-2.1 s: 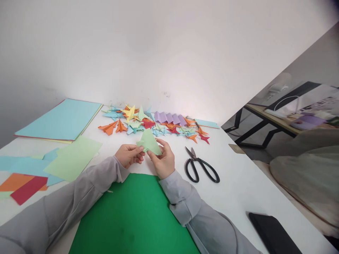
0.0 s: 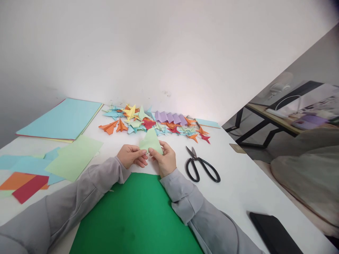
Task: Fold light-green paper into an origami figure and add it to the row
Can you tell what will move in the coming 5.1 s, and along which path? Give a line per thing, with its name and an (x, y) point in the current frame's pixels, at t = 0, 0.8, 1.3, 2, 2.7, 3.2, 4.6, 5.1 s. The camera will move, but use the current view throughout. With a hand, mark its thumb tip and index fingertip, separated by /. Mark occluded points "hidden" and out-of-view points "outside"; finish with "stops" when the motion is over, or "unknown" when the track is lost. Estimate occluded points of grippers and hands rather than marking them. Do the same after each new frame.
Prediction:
left hand: (150, 151)/(146, 157) (149, 149)/(146, 155) (150, 151)/(146, 156) (150, 151)/(146, 158) (151, 150)/(146, 160) (150, 154)/(147, 155) (150, 155)/(148, 151) (151, 159)/(147, 154)
right hand: (149, 149)/(154, 142) (147, 152)/(150, 148) (148, 151)/(150, 148) (149, 149)/(152, 149) (149, 150)/(151, 146) (148, 151)/(151, 152) (148, 151)/(148, 157) (145, 152)/(148, 158)

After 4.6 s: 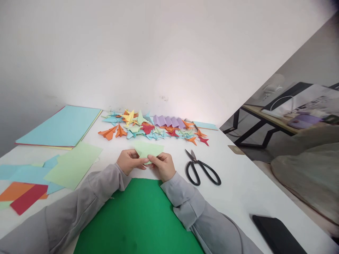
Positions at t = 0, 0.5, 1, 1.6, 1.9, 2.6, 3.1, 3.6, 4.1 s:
left hand: (150, 160)/(148, 156) (151, 164)/(147, 159) (153, 166)/(148, 158) (152, 163)/(144, 160) (152, 158)/(147, 164) (151, 160)/(146, 166) (149, 155)/(145, 165) (150, 156)/(143, 164) (149, 154)/(141, 162)
right hand: (148, 156)/(148, 162) (145, 157)/(148, 163) (147, 155)/(149, 161) (146, 153)/(152, 166) (147, 152)/(151, 165) (146, 154)/(151, 170) (142, 158)/(150, 172) (141, 162)/(148, 174) (141, 159)/(146, 171)

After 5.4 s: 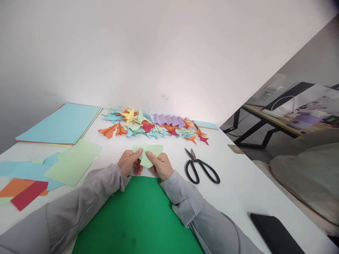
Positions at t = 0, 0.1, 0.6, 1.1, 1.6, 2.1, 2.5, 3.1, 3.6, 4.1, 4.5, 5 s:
left hand: (144, 148)/(142, 166) (142, 145)/(142, 166) (136, 141)/(142, 162) (152, 159)/(145, 168) (153, 164)/(146, 170) (153, 162)/(145, 171) (153, 161)/(144, 170) (152, 161)/(144, 167) (149, 153)/(143, 164) (146, 149)/(143, 166) (145, 148)/(139, 162) (149, 153)/(141, 165)
right hand: (147, 152)/(150, 169) (147, 152)/(150, 170) (148, 151)/(152, 171) (150, 148)/(151, 170) (158, 144)/(153, 163) (150, 148)/(151, 164) (151, 147)/(152, 165) (146, 152)/(151, 169) (147, 153)/(151, 169) (152, 148)/(151, 168) (141, 159)/(144, 166) (141, 161)/(144, 165)

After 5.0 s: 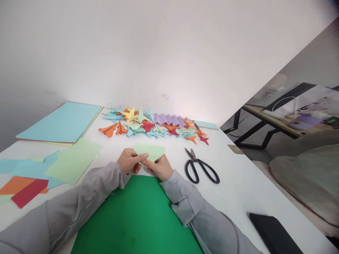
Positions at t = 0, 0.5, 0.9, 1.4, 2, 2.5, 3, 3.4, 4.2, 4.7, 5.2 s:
left hand: (149, 153)/(141, 164) (144, 146)/(141, 163) (149, 154)/(143, 164) (152, 159)/(143, 167) (149, 155)/(140, 145) (145, 153)/(145, 153) (141, 145)/(137, 147) (143, 148)/(140, 148) (141, 150)/(143, 143) (144, 147)/(145, 147) (146, 152)/(143, 146)
right hand: (141, 160)/(144, 164) (142, 160)/(142, 164) (147, 151)/(149, 169) (148, 149)/(152, 169) (165, 142)/(155, 160) (160, 143)/(147, 162) (149, 151)/(150, 147) (150, 150)/(149, 147) (153, 150)/(151, 145) (151, 151)/(148, 149) (150, 149)/(149, 151)

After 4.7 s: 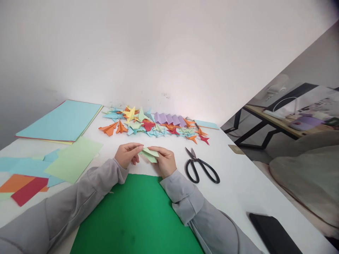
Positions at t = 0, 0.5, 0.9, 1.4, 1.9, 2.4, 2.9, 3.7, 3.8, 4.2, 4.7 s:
left hand: (144, 146)/(145, 147) (146, 151)/(143, 145) (147, 150)/(144, 156) (140, 150)/(143, 143) (145, 154)/(149, 151) (148, 155)/(146, 159) (147, 154)/(146, 161) stops
right hand: (151, 150)/(148, 148) (150, 148)/(149, 150) (150, 148)/(150, 150) (153, 146)/(152, 150) (155, 144)/(154, 153) (146, 153)/(147, 155) (147, 152)/(148, 157) (156, 145)/(150, 153) (149, 151)/(149, 155) stops

